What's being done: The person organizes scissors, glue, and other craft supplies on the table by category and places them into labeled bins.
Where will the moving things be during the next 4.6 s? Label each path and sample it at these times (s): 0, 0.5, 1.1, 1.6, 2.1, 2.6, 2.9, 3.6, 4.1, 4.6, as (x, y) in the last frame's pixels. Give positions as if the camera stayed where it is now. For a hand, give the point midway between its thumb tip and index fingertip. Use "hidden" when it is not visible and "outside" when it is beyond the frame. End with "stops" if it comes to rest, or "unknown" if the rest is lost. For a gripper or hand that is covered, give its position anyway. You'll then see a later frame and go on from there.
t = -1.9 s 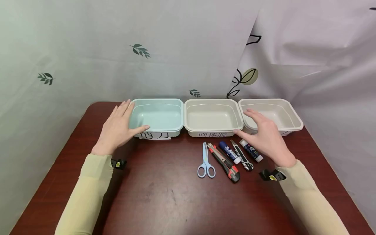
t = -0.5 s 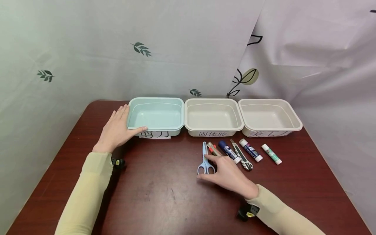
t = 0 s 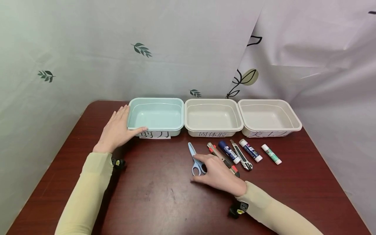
light blue scissors: (196, 161) (194, 161) (194, 160) (193, 160) (189, 152) (178, 123) (174, 110) (157, 108) (160, 122) (160, 122)
right hand: (190, 169) (190, 168) (195, 168) (195, 170) (191, 159) (181, 130) (176, 117) (158, 112) (156, 109) (161, 97)

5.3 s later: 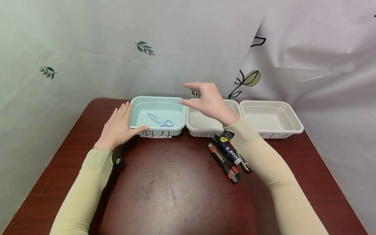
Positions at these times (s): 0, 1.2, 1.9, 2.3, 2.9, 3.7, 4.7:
right hand: (178, 93) (214, 106) (227, 121) (226, 133) (225, 149) stops

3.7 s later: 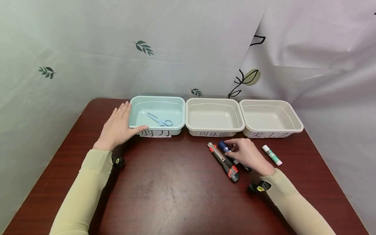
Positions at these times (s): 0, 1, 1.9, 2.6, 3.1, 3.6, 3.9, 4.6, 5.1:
glue stick with blue cap: (228, 150) (228, 150) (230, 147) (230, 145) (232, 142) (234, 135) (234, 128) (240, 116) (239, 110)
right hand: (224, 149) (224, 148) (225, 144) (227, 143) (227, 140) (230, 133) (231, 126) (239, 111) (238, 103)

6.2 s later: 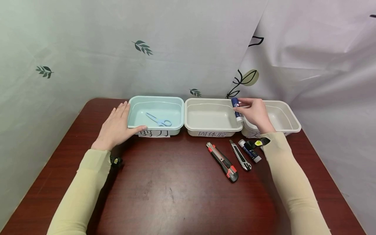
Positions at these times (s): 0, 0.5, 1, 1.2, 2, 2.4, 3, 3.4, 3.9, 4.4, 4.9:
glue stick with blue cap: (237, 110) (227, 121) stops
right hand: (235, 103) (235, 104) (233, 104) (233, 105) (240, 112) (244, 117) (249, 127) (250, 133) (249, 142) (248, 147) (248, 149)

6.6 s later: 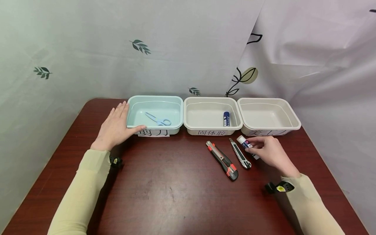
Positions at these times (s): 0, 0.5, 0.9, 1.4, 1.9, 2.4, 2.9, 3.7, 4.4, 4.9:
blue glue stick with white cap: (248, 148) (246, 146) (243, 146) (238, 146) (233, 144) (231, 139) (233, 128) (233, 110) (229, 104) (194, 119)
right hand: (247, 147) (245, 146) (242, 146) (236, 146) (231, 144) (228, 139) (232, 128) (231, 106) (228, 99) (226, 100)

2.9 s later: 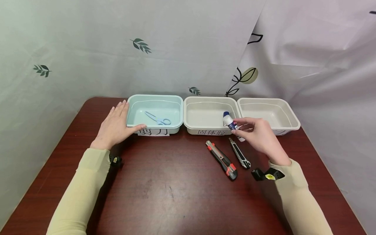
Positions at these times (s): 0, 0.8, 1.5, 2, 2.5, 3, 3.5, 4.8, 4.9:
blue glue stick with white cap: (234, 128) (233, 109) (229, 104) (195, 118) stops
right hand: (232, 127) (231, 105) (228, 99) (226, 100) (225, 102) (227, 103) (229, 105) (254, 115) (256, 116)

